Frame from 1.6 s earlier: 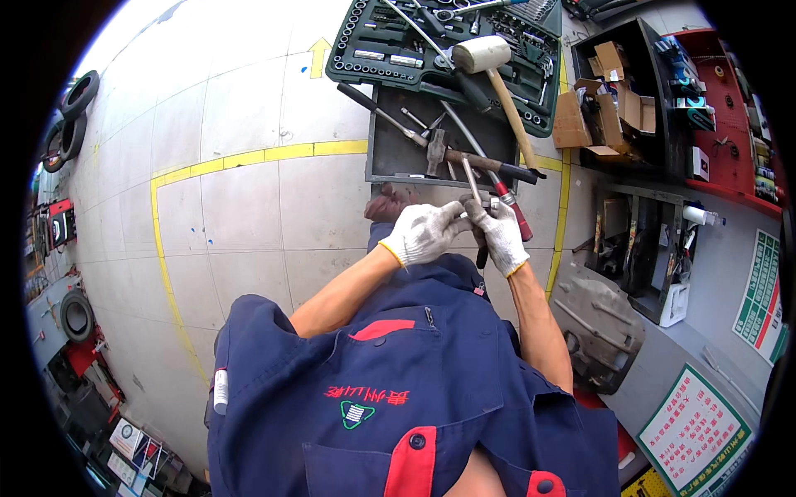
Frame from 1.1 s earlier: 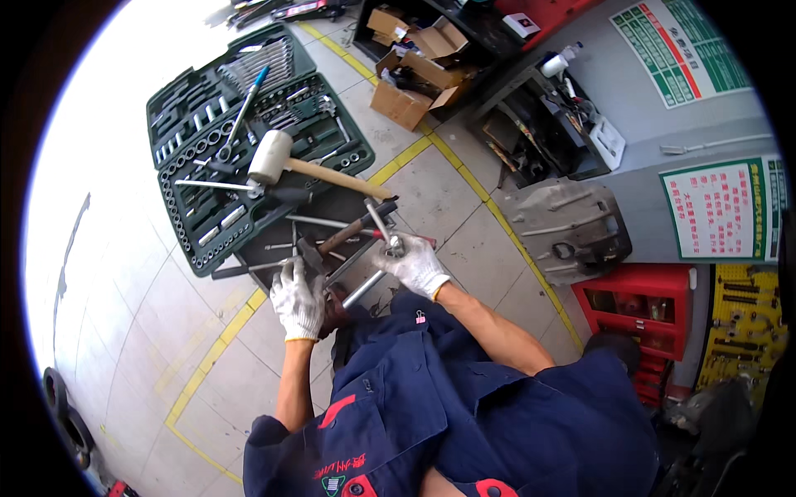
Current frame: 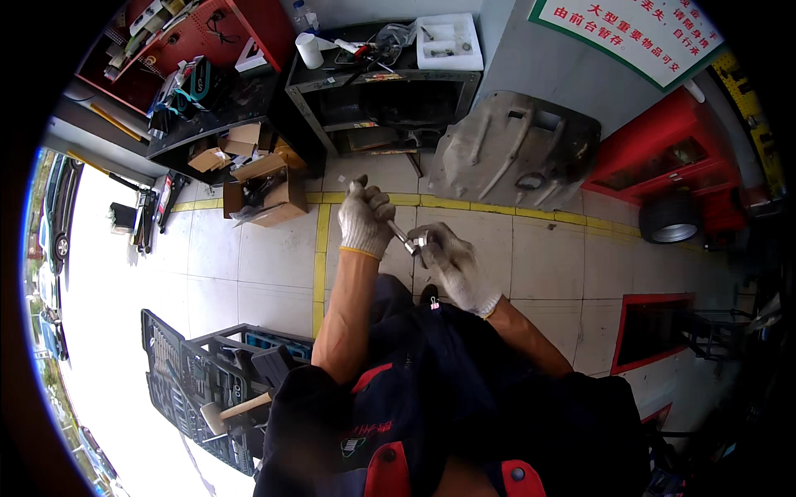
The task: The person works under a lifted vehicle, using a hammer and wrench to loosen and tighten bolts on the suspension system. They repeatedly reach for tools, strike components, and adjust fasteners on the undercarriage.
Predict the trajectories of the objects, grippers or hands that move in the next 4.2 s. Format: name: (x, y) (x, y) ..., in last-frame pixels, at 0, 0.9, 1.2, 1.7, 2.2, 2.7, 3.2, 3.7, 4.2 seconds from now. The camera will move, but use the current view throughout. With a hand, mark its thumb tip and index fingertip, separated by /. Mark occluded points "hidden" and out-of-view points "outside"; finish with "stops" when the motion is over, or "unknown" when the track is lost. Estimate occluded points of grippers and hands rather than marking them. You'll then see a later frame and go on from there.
ratchet wrench with extension and socket: (407, 241) (486, 98) (479, 113) (498, 153) (572, 234) (634, 290) (684, 302) (687, 334) (665, 397)
long metal bolt: hidden hidden hidden hidden hidden (677, 246) (714, 280) (719, 339) (690, 409)
left hand: (351, 180)/(363, 178) (484, 57)/(489, 62) (469, 59)/(466, 60) (453, 49)/(455, 54) (602, 153)/(601, 161) (678, 243)/(676, 257) (714, 279)/(710, 287) (720, 336)/(717, 345) (692, 407)/(684, 412)
right hand: (416, 255)/(421, 242) (503, 91)/(486, 111) (483, 106)/(479, 109) (496, 144)/(505, 143) (568, 235)/(581, 223) (620, 294)/(628, 292) (675, 305)/(674, 309) (682, 334)/(679, 343) (664, 392)/(666, 396)

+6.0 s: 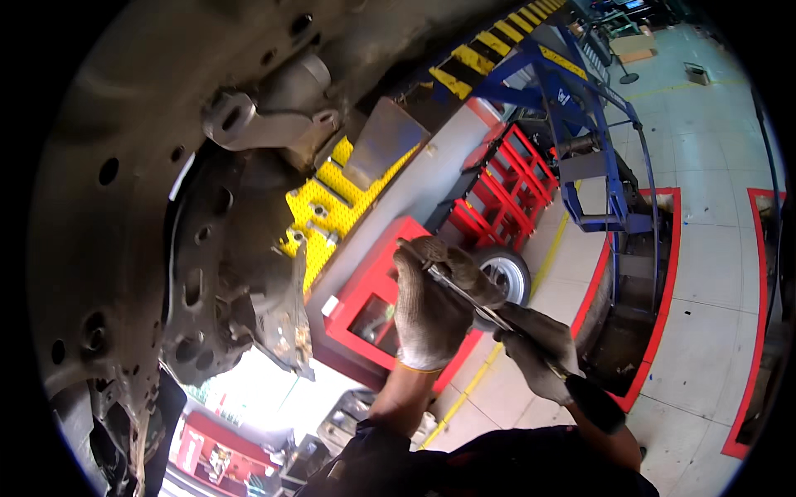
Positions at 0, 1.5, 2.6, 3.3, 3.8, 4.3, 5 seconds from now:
ratchet wrench with extension and socket: (507, 327) outside outside hidden hidden outside outside
long metal bolt: (410, 250) outside outside hidden hidden hidden outside
left hand: (393, 259)/(443, 257) outside outside outside outside outside outside
right hand: (513, 340)/(504, 310) (293, 56)/(255, 64) outside unknown

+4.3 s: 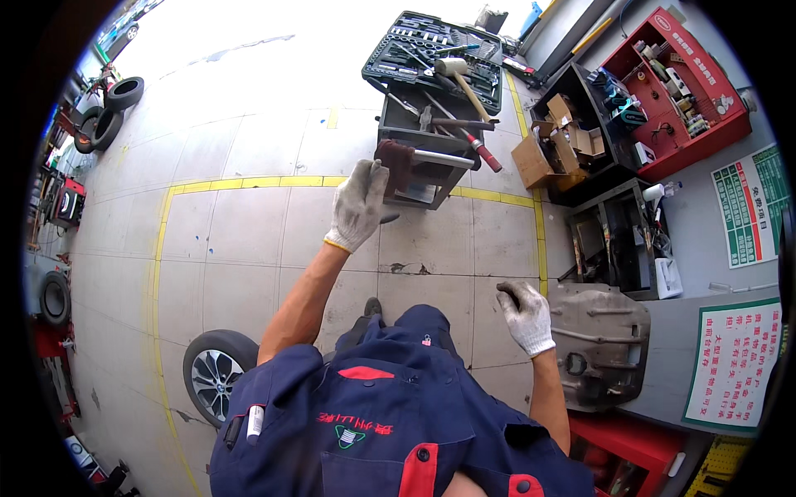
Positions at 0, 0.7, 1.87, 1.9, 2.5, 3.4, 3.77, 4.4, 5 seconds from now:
ratchet wrench with extension and socket: (387, 219) (410, 121) (426, 138) (424, 140) hidden hidden hidden hidden hidden
steel sledge hammer with dark handle: (445, 122) (441, 107) (471, 101) (469, 106) (408, 267) outside outside outside hidden
left hand: (382, 170)/(378, 175) (346, 118)/(355, 120) (421, 156)/(400, 146) (419, 157)/(398, 147) (444, 433)/(440, 438) outside/(414, 495) outside outside unknown
right hand: (502, 294)/(503, 287) (449, 136)/(446, 130) (495, 144)/(488, 138) (494, 146)/(487, 140) (407, 271)/(402, 270) (344, 482)/(337, 481) outside outside unknown

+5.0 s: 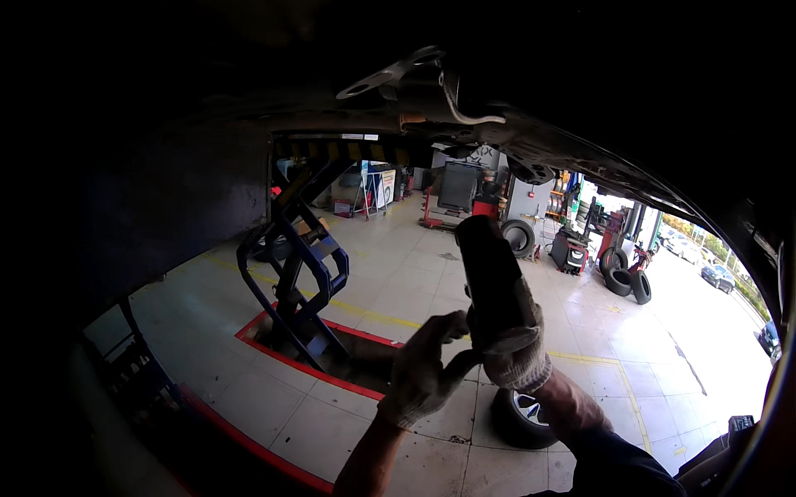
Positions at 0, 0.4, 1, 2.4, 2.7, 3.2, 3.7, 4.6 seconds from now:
steel sledge hammer with dark handle: (496, 286) (401, 249) (365, 109) (355, 179) (427, 367) (358, 420) (301, 427) (484, 310)
left hand: (467, 347)/(457, 318) (410, 131)/(412, 113) (418, 103)/(413, 87) (449, 89)/(433, 91) (419, 46)/(388, 30) (496, 21)/outside (523, 57)/outside (172, 184)/(131, 106)
right hand: (474, 329)/(482, 277) (420, 295)/(422, 223) (389, 161)/(422, 129) (376, 240)/(420, 203) (435, 381)/(455, 371) (365, 435)/(363, 425) (319, 446)/(312, 425) (448, 334)/(468, 294)

